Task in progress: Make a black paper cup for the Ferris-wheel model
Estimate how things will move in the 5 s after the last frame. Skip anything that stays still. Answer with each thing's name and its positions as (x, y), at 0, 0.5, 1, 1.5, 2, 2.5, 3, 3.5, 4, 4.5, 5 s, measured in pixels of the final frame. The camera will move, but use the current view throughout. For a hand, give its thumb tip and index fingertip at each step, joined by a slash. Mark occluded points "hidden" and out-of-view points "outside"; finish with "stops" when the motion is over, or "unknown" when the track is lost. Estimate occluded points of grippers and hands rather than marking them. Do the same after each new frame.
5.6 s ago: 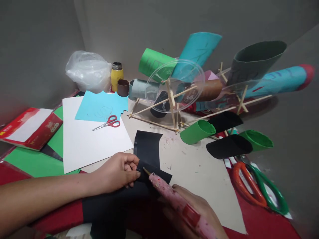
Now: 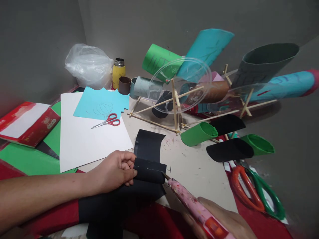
black paper piece / tube: (149, 158) (149, 158) (148, 157) (146, 157) (143, 154) (146, 156) (146, 167) (144, 167) (144, 167) (144, 167) (149, 168)
pink hot glue gun: hidden hidden (214, 197) (196, 173) stops
left hand: (140, 175)/(133, 172) (140, 175)/(133, 172) (141, 176)/(132, 171) (142, 175)/(130, 168) (141, 173)/(132, 170) (139, 171)/(133, 168) (138, 168)/(134, 167) (136, 168)/(135, 168) (137, 168)/(136, 168) (139, 165)/(137, 168) (139, 158)/(134, 167)

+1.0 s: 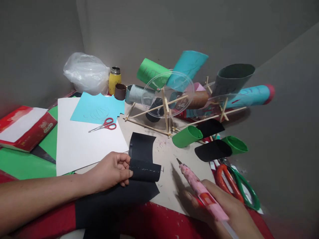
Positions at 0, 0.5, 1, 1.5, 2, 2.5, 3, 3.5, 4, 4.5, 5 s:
black paper piece / tube: (143, 158) (142, 158) (139, 155) (141, 157) (141, 168) (140, 168) (140, 168) (139, 168) (144, 169) (147, 172) (146, 174)
pink hot glue gun: (201, 192) (187, 172) stops
left hand: (137, 176)/(129, 172) (138, 175)/(127, 169) (137, 174)/(129, 171) (135, 171)/(129, 170) (134, 169)/(130, 168) (133, 169)/(132, 169) (133, 169)/(132, 169) (135, 167)/(133, 169) (135, 160)/(131, 168) (139, 159)/(133, 169) (141, 163)/(133, 172)
right hand: (190, 192)/(194, 193) (185, 178)/(189, 176) (191, 173)/(191, 166) (143, 138)/(140, 136) (155, 160)/(143, 155) (156, 169)/(142, 160) (157, 171)/(142, 161) (157, 172)/(142, 162) (181, 173)/(171, 164) (161, 170)/(164, 188) (164, 167)/(165, 187)

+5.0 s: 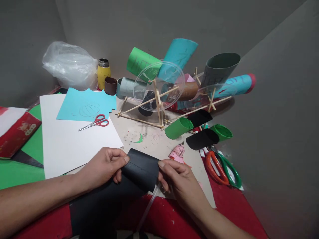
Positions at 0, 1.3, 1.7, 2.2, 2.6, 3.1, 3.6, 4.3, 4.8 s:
black paper piece / tube: (142, 169) (148, 170) (147, 170) (148, 171) (148, 172) (149, 162) (146, 157) (146, 155) (146, 158)
left hand: (136, 158)/(128, 168) (136, 162)/(131, 170) (140, 168)/(136, 177) (145, 173)/(142, 180) (142, 170)/(136, 179) (136, 162)/(132, 163) (132, 159)/(128, 160) stops
right hand: (158, 160)/(160, 179) (158, 169)/(163, 190) (160, 172)/(164, 194) (159, 173)/(167, 193) (161, 174)/(169, 192) (174, 163)/(166, 173) (176, 162)/(167, 167) (173, 165)/(172, 172) (174, 169)/(174, 186)

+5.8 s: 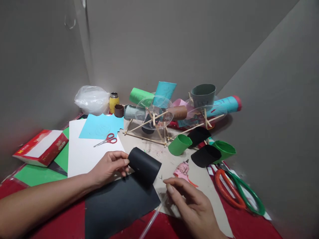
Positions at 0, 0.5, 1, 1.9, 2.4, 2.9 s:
black paper piece / tube: (145, 165) (140, 177) (147, 179) (141, 179) stops
pink hot glue gun: (182, 173) (182, 173) (182, 173) (182, 173) (191, 193) (223, 212)
left hand: (132, 161)/(131, 163) (129, 188)/(143, 184) (131, 196)/(147, 178) (137, 196)/(137, 153) (135, 196)/(138, 154) (132, 196)/(138, 154)
right hand: (167, 186)/(163, 185) (169, 186)/(164, 183) (168, 186)/(162, 183) (188, 197)/(187, 183) (196, 199)/(202, 193) (209, 210)/(205, 219)

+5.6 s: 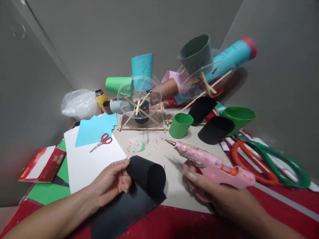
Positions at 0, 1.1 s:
black paper piece / tube: (147, 176) (170, 191)
left hand: (131, 161)/(128, 169) (141, 171)/(145, 163)

